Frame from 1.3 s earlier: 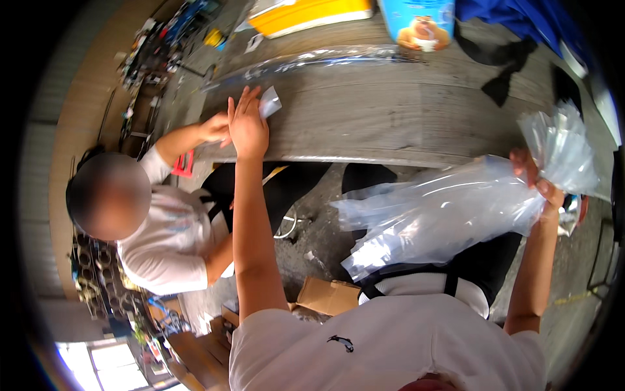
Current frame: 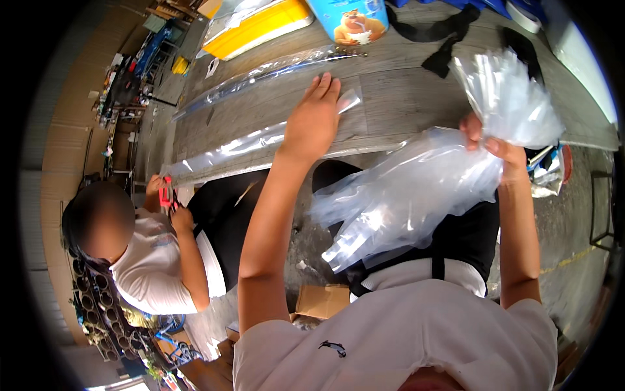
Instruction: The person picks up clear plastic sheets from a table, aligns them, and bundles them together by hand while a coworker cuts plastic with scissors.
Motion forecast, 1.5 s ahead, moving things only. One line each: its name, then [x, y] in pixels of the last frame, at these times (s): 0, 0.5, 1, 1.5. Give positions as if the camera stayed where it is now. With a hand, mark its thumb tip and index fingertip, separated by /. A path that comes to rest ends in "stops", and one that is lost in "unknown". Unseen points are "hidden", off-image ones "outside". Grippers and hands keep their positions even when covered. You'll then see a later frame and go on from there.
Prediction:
bundle of clear plastic sheets: [439, 176] [451, 179] [430, 177] [420, 174]
long clear plastic strip: [269, 137] [296, 167] hidden hidden
long clear plastic strip: hidden hidden [206, 136] [228, 130]
left hand: [341, 104]/[337, 80] [450, 102]/[440, 72] [300, 228]/[290, 216] [217, 132]/[220, 121]
right hand: [490, 144]/[471, 122] [451, 159]/[433, 110] [505, 131]/[491, 127] [495, 138]/[475, 115]

